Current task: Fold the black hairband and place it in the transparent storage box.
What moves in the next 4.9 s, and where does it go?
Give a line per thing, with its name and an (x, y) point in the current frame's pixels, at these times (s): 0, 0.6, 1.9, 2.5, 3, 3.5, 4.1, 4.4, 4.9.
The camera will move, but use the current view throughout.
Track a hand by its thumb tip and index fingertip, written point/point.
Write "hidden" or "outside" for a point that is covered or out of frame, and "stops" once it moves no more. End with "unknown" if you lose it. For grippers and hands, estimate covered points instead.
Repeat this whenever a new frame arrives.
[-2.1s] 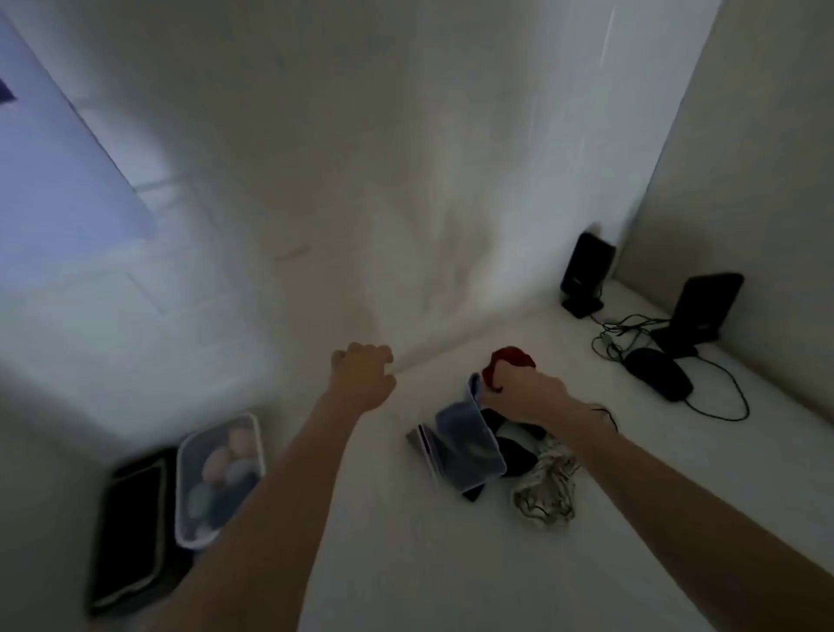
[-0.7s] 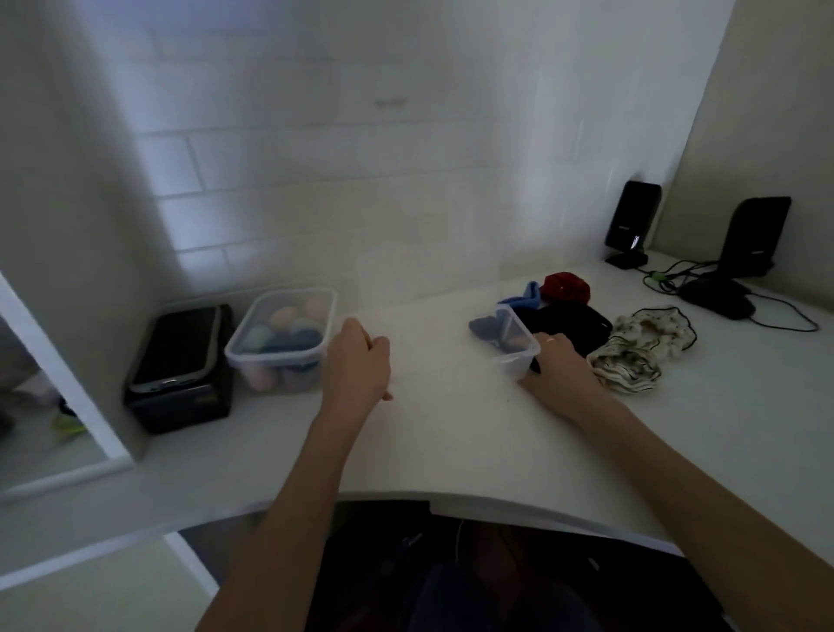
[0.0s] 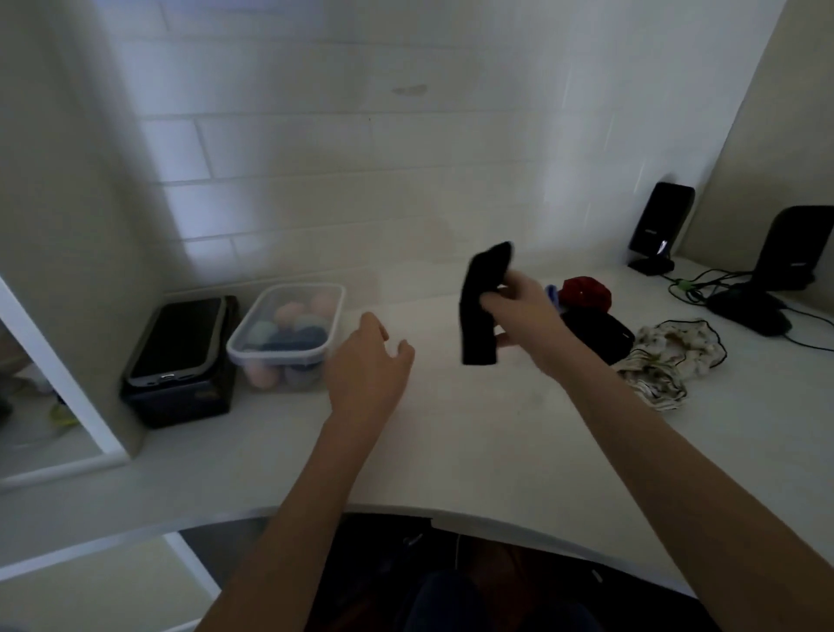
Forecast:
black hairband: (481, 304) (433, 303) (432, 311) (440, 305) (429, 353) (426, 387) (426, 390) (427, 392) (427, 382)
left hand: (398, 338)/(379, 337) (435, 304)/(419, 300) (422, 295)/(434, 291) (440, 331)/(438, 298) (399, 333)/(420, 325) (413, 348)/(414, 368) (407, 343)/(400, 370) (402, 348)/(401, 364) (404, 354)/(416, 340)
right hand: (483, 295)/(474, 286) (425, 314)/(423, 296) (445, 304)/(427, 288) (449, 273)/(437, 322) (430, 342)/(428, 342) (423, 369)/(420, 355) (418, 382)/(411, 371) (417, 387)/(409, 380) (424, 341)/(423, 335)

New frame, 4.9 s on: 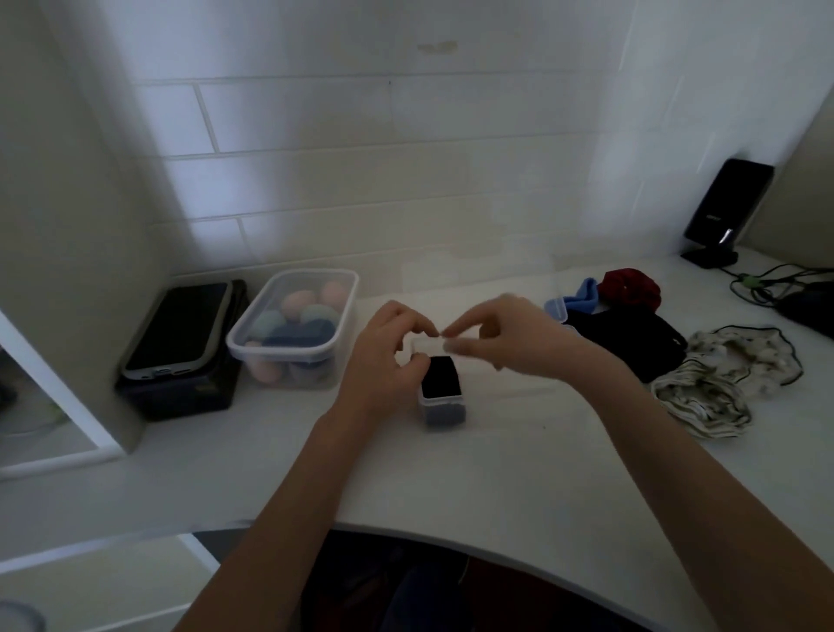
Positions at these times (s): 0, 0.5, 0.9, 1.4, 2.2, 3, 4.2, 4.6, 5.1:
black hairband: hidden (598, 336) (626, 297) (519, 293) (512, 285) (506, 277) (467, 266) (490, 275) (498, 283)
left hand: (418, 356)/(432, 341) (495, 308)/(513, 313) (519, 307)/(529, 290) (540, 309)/(539, 275) (526, 314)/(535, 302) (513, 288)/(523, 290) (455, 255)/(474, 248) (476, 279)/(499, 258) (502, 282)/(514, 276)
right hand: (440, 344)/(440, 335) (584, 337)/(578, 338) (622, 269)/(625, 290) (525, 260)/(517, 242) (524, 239)/(509, 223) (499, 262)/(493, 252) (469, 283)/(472, 285) (482, 260)/(508, 281) (491, 259)/(484, 250)

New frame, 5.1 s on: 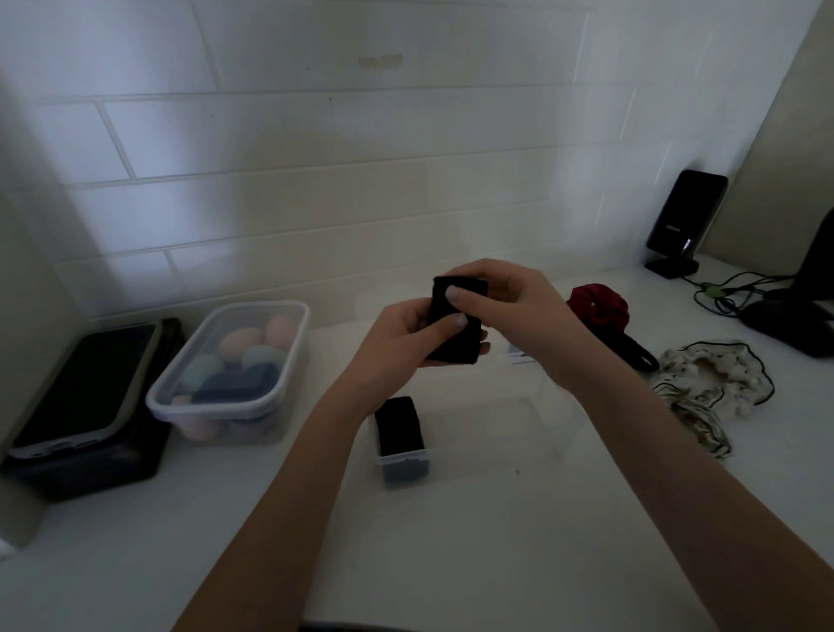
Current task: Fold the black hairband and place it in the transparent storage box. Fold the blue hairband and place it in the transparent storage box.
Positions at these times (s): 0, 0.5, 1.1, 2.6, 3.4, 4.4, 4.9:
black hairband: (456, 319) (477, 371) (443, 430) stops
black hairband: (624, 349) (624, 349) (624, 349) (624, 349) (588, 350) (522, 284) (513, 291)
left hand: (462, 315)/(475, 308) (422, 280)/(439, 326) (431, 305)/(431, 351) (407, 423)/(415, 403) (454, 341)/(473, 345) (523, 296)/(535, 279) (511, 298)/(517, 284)
right hand: (448, 292)/(440, 281) (461, 337)/(478, 332) (428, 410)/(423, 406) (436, 444)/(425, 400) (608, 329)/(582, 302) (511, 248)/(545, 256) (506, 280)/(502, 260)

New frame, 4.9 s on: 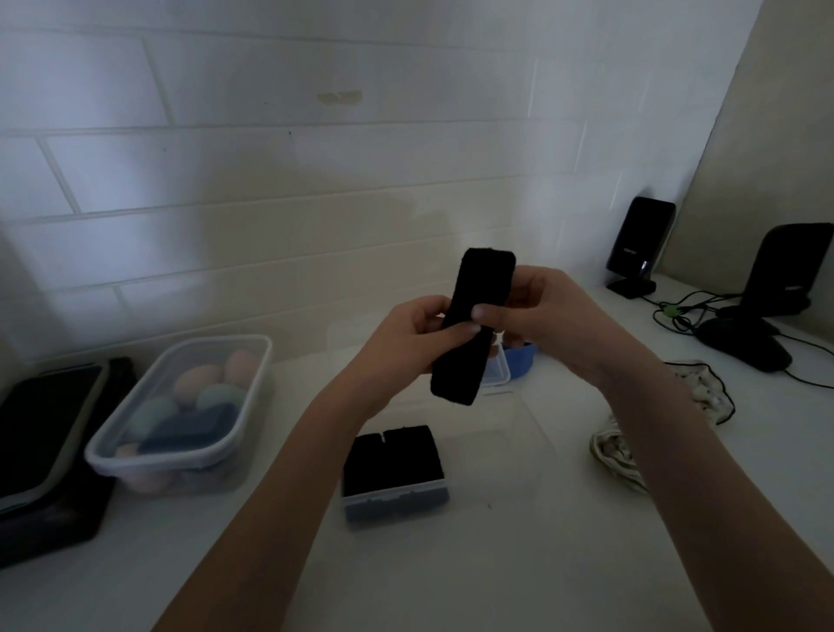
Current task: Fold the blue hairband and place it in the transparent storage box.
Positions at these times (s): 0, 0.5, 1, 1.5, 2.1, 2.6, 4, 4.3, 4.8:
black hairband: (472, 326) (460, 322) (445, 336) (446, 335) (448, 333) (454, 316) (456, 340) stops
left hand: (475, 328)/(481, 314) (467, 327)/(479, 327) (449, 323)/(469, 312) (443, 323)/(469, 318) (454, 334)/(453, 316) (457, 316)/(453, 306) (437, 325)/(454, 318) (430, 328)/(451, 322) (439, 303)/(454, 322)
right hand: (468, 311)/(464, 292) (461, 315)/(460, 279) (456, 334)/(440, 315) (462, 328)/(439, 315) (474, 321)/(445, 272) (461, 341)/(453, 290) (455, 300)/(460, 306) (456, 299)/(466, 307) (458, 310)/(479, 310)

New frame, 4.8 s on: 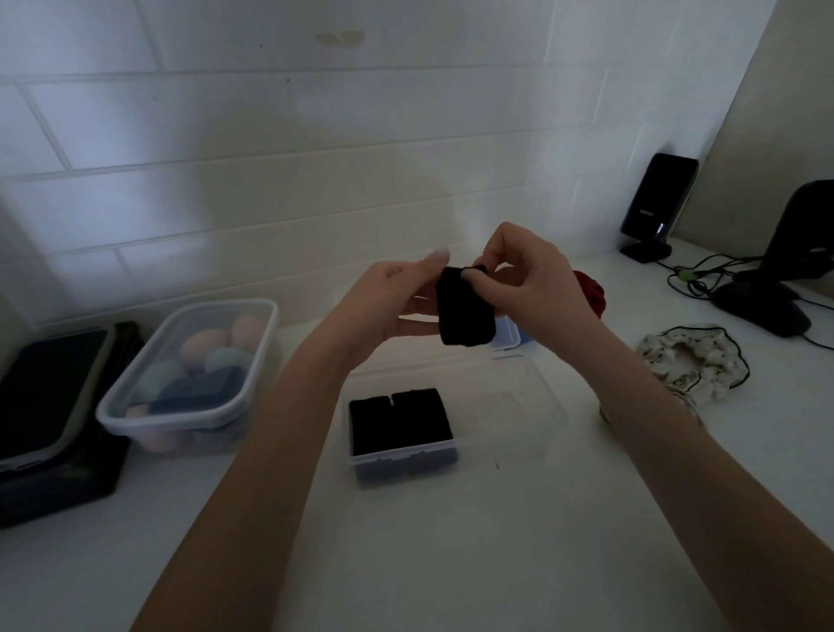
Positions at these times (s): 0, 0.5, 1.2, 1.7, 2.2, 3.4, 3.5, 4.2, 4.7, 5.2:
black hairband: (465, 306) (476, 364) (462, 413) (459, 417) (464, 421) stops
blue hairband: (509, 335) (509, 335) (509, 335) (509, 335) (509, 335) (544, 305) (563, 282) (505, 278) (505, 263) (495, 256)
left hand: (448, 263)/(464, 284) (469, 340)/(456, 318) (434, 408)/(443, 391) (448, 421)/(448, 409) (459, 419)/(444, 422) (416, 360)/(453, 355) (437, 340)/(458, 320) (490, 275)/(500, 253) (498, 298)/(489, 270) (462, 276)/(454, 300)
right hand: (468, 271)/(490, 270) (479, 344)/(488, 336) (469, 400)/(453, 394) (473, 425)/(447, 410) (468, 427)/(442, 408) (548, 298)/(552, 292) (569, 261)/(580, 259) (507, 235)/(521, 213) (491, 255)/(496, 245) (479, 280)/(477, 255)

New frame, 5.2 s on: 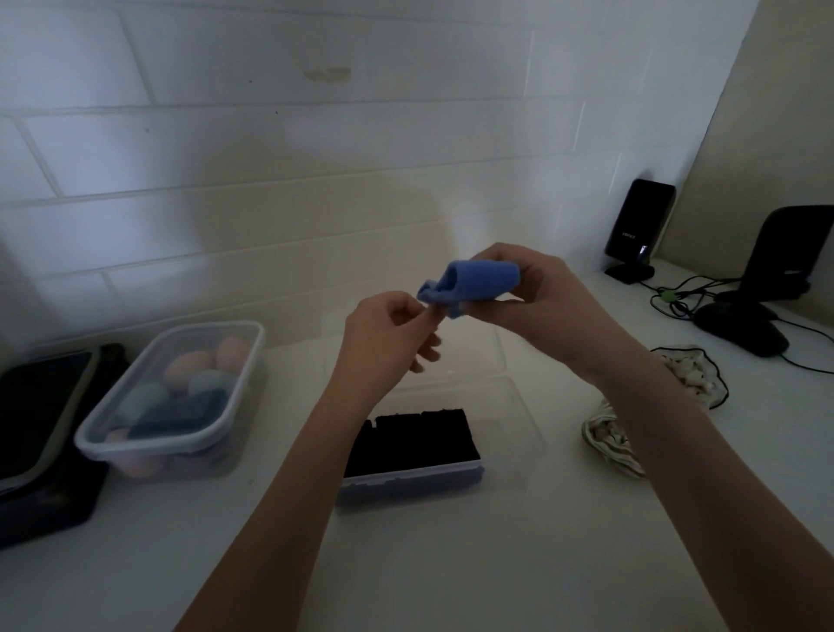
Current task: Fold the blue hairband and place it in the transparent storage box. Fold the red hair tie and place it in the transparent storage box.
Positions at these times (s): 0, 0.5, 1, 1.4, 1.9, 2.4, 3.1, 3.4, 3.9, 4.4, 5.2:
blue hairband: (469, 283) (427, 318) (441, 303) (457, 310) (461, 321) (442, 305) (500, 409) (500, 427) (495, 442) (497, 441) (497, 434)
left hand: (443, 300)/(435, 323) (421, 293)/(435, 308) (427, 315)/(444, 287) (441, 321)/(457, 292) (435, 308)/(461, 295) (424, 275)/(429, 299) (476, 355)/(467, 374) (480, 377)/(467, 387) (481, 414)/(468, 404) (478, 426)/(465, 418) (418, 365)/(423, 369)
right hand: (457, 305)/(454, 281) (442, 356)/(424, 323) (446, 309)/(443, 304) (462, 284)/(460, 283) (462, 302)/(450, 283) (459, 283)/(441, 309) (482, 358)/(493, 370) (482, 388)/(490, 386) (493, 435)/(477, 416) (498, 432)/(481, 417) (552, 355)/(562, 334)

